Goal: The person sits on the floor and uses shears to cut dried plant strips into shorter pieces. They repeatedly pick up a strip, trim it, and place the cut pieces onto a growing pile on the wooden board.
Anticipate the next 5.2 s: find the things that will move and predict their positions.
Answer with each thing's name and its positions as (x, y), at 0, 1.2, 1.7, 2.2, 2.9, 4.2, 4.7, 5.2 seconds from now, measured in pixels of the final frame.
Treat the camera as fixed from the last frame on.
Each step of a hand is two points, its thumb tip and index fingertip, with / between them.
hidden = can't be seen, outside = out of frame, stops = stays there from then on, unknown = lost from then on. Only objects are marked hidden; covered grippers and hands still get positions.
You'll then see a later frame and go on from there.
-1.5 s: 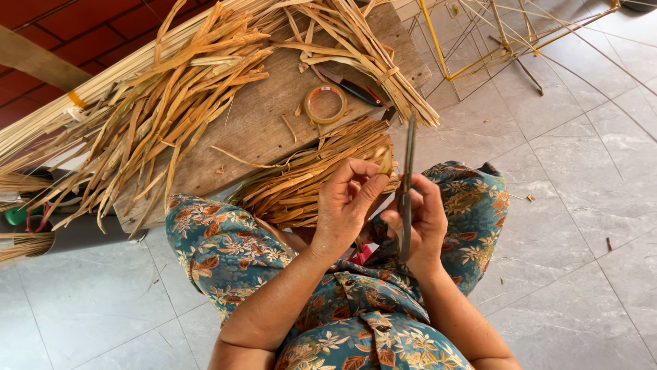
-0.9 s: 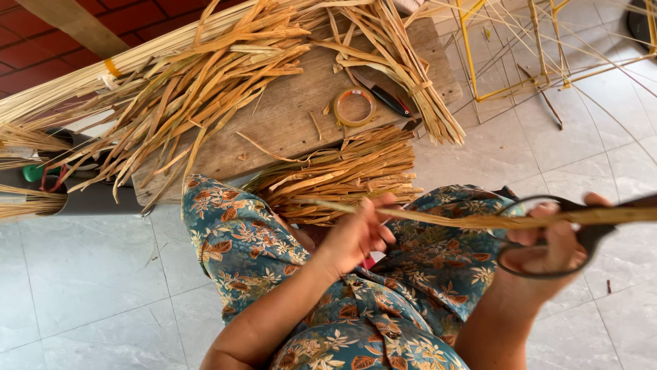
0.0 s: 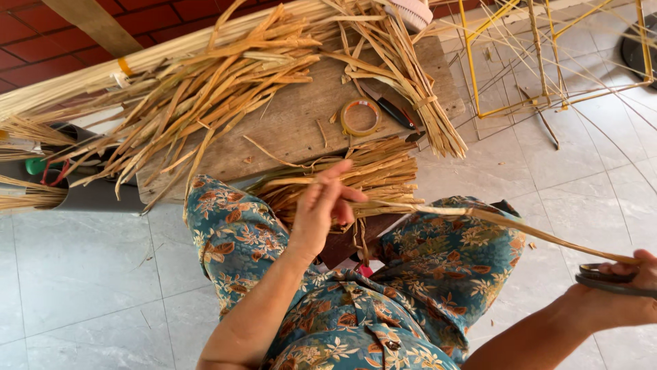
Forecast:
large black shears: (626, 285) (395, 204) (449, 209) (363, 201) (414, 194) (443, 199) (453, 197) (412, 223)
dried plant strip: (477, 214) hidden (361, 171) (251, 163) (195, 142) hidden hidden hidden
dried plant strip: hidden hidden hidden hidden hidden (365, 203) (382, 222) (368, 219)
left hand: (330, 182)/(341, 164) (354, 175)/(350, 139) (351, 188)/(360, 183) (231, 161)/(252, 150) (267, 131)/(278, 128) (352, 216)/(360, 212) (371, 229)/(377, 213) (365, 209)/(375, 199)
right hand: (654, 262)/(636, 260) (375, 224)/(393, 190) (423, 216)/(434, 197) (359, 217)/(368, 191) (401, 210)/(414, 189) (418, 211)/(435, 193) (401, 208)/(425, 181) (384, 251)/(401, 200)

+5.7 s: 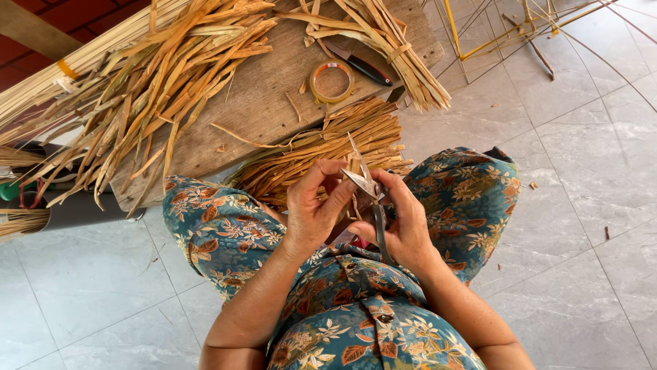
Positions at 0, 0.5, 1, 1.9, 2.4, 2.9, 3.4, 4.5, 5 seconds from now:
large black shears: (376, 195) (373, 193) (377, 196) (566, 179) (420, 169) (380, 175) (399, 175) (471, 167) (427, 183)
dried plant strip: (354, 195) (351, 199) (356, 193) (425, 192) (347, 223) (346, 248) (348, 245) hidden hidden
left hand: (355, 184)/(349, 173) (354, 184)/(350, 173) (358, 183)/(355, 179) (314, 159)/(325, 154) (315, 162)/(320, 149) (340, 178)/(340, 168) (330, 178)/(337, 165) (201, 54)/(211, 43) (346, 155)/(338, 143)
right hand: (349, 229)/(372, 174) (346, 226)/(373, 171) (354, 220)/(371, 180) (528, 176)/(543, 161) (394, 187)/(424, 149) (363, 202)/(380, 167) (379, 183)/(387, 169) (446, 167)/(451, 159) (408, 190)/(411, 180)

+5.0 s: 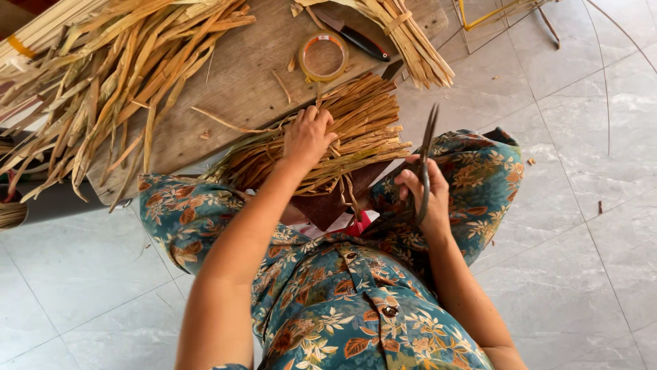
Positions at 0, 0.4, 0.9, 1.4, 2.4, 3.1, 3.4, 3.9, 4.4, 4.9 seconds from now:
large black shears: (424, 162) (413, 165) (462, 131) (413, 141) (366, 171) (380, 175) (429, 153) (557, 159) (421, 147) (382, 167)
dried plant strip: hidden (312, 122) (357, 165) (362, 162) (349, 175) (353, 172) (384, 166) (397, 165) (336, 199) (331, 206)
left hand: (340, 134)/(331, 121) (332, 127)/(325, 125) (345, 177)/(344, 175) (365, 169)/(357, 150) (344, 165)/(347, 158) (355, 165)/(352, 157) (378, 194)/(380, 181) (270, 127)/(283, 115) (308, 150)/(314, 130) (329, 177)/(336, 154)
right hand: (405, 170)/(408, 160) (395, 173)/(398, 163) (419, 150)/(441, 119) (372, 164)/(392, 135) (342, 206)/(371, 152) (354, 194)/(369, 166) (392, 169)/(402, 151) (511, 166)/(523, 152) (403, 180)/(421, 138) (376, 186)/(368, 153)

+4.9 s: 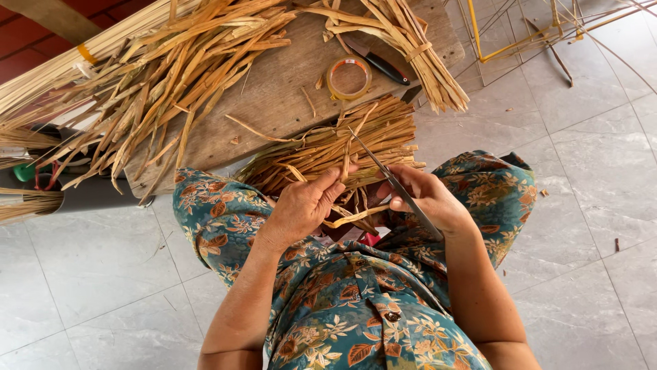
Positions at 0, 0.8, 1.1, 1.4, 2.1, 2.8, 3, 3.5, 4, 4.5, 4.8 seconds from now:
large black shears: (395, 185) (381, 182) (364, 189) (361, 181) (403, 183) (411, 190) (410, 187) (394, 172) (422, 162) (397, 199) (410, 198)
dried plant strip: (344, 218) (329, 189) (271, 174) (311, 173) hidden hidden hidden hidden hidden hidden hidden
dried plant strip: hidden hidden hidden hidden (331, 204) (330, 203) (332, 191) (345, 175) (358, 215) (369, 222) (361, 230)
left hand: (344, 189)/(352, 168) (325, 165)/(347, 161) (209, 151)/(228, 130) (347, 185)/(350, 181) (188, 18)/(188, 17) (318, 171)/(305, 186) (320, 158)/(312, 160) (321, 163)/(333, 163) (339, 221)/(347, 223) (371, 177)/(382, 166) (357, 176)/(368, 168)
right hand: (389, 202)/(383, 171) (357, 217)/(364, 185) (357, 210)/(359, 191) (360, 202)/(366, 177) (394, 200)/(401, 184) (400, 203)/(404, 186) (400, 202)/(403, 185) (384, 180)/(381, 171) (386, 179)/(401, 161) (372, 214)/(380, 191) (383, 220)/(393, 179)

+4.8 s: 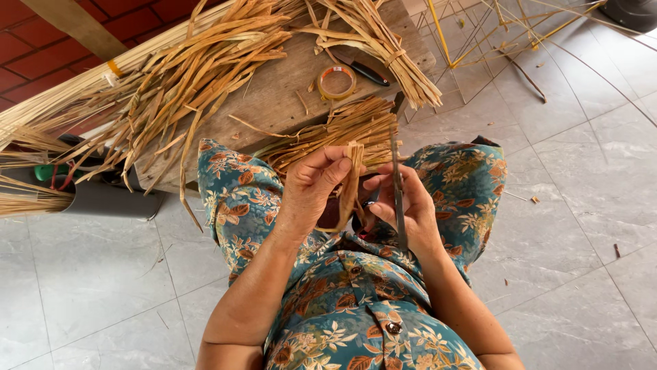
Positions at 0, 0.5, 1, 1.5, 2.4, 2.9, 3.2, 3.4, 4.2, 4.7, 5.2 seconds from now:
large black shears: (397, 187) (372, 192) (361, 195) (361, 201) (379, 196) (482, 166) (408, 179) (331, 212) (350, 234) (388, 187) (366, 198)
dried plant strip: (347, 200) (340, 214) (326, 229) (332, 236) (344, 234) (397, 204) (252, 167) (226, 198) (315, 197) (260, 191) (293, 182)
left hand: (346, 163)/(356, 157) (344, 181)/(343, 166) (331, 185)/(326, 172) (334, 189)/(333, 179) (351, 187)/(350, 179) (393, 214)/(402, 203) (272, 171)/(289, 150) (226, 197)/(243, 175) (341, 200)/(349, 190) (295, 184)/(295, 174) (312, 193)/(312, 185)
right hand: (373, 208)/(381, 171) (350, 225)/(369, 172) (340, 231)/(360, 176) (335, 241)/(356, 179) (354, 219)/(363, 188) (434, 180)/(453, 156) (392, 189)/(387, 173) (326, 234)/(327, 206) (347, 235)/(345, 222) (362, 207)/(372, 170) (355, 222)/(351, 197)

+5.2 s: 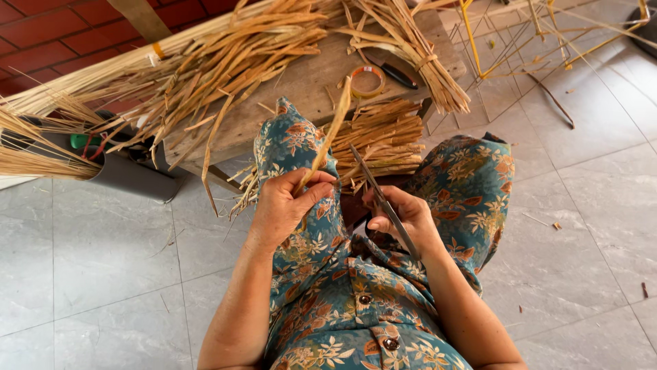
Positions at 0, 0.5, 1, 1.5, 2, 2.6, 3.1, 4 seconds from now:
large black shears: (382, 200) (445, 179) (472, 166) (451, 150) (470, 159) (450, 158) (475, 157) (409, 165)
dried plant strip: (313, 170) (388, 209) (340, 196) (274, 129) hidden hidden hidden hidden
dried plant strip: hidden hidden hidden hidden hidden (351, 135) (399, 162) (383, 158)
left hand: (330, 187)/(330, 179) (379, 226)/(378, 213) (282, 186)/(281, 161) (274, 135)/(278, 128) unknown
right hand: (369, 222)/(367, 198) (407, 195)/(417, 169) (431, 176)/(443, 160) (424, 156)/(429, 143) (446, 159)/(452, 148) (432, 158)/(436, 149) (440, 162)/(456, 142) (375, 184)/(408, 151)

